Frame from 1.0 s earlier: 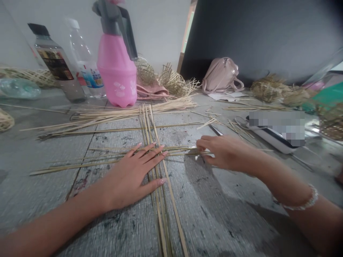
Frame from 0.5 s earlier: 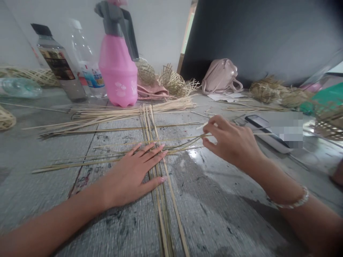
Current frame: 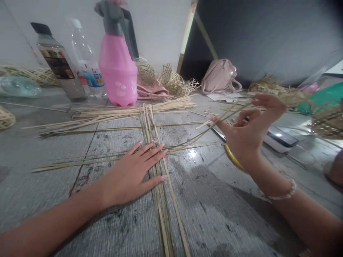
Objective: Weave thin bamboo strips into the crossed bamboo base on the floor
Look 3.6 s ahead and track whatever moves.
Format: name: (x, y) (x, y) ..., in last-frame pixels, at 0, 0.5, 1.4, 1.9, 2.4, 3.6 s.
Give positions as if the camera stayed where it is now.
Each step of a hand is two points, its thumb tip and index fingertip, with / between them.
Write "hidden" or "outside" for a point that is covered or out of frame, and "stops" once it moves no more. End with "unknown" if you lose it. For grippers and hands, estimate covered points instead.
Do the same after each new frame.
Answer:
bunch of thin green bamboo strips: (174, 148) (173, 148) (173, 149) (173, 149) (173, 149) (167, 149)
single thin bamboo strip: hidden hidden (239, 73) (235, 162) (234, 162) (178, 184)
right hand: (211, 117)/(250, 101) (216, 108)/(228, 108) (208, 106)/(205, 124) (196, 129)/(197, 134) (195, 134)/(200, 142) (169, 172)/(160, 133)

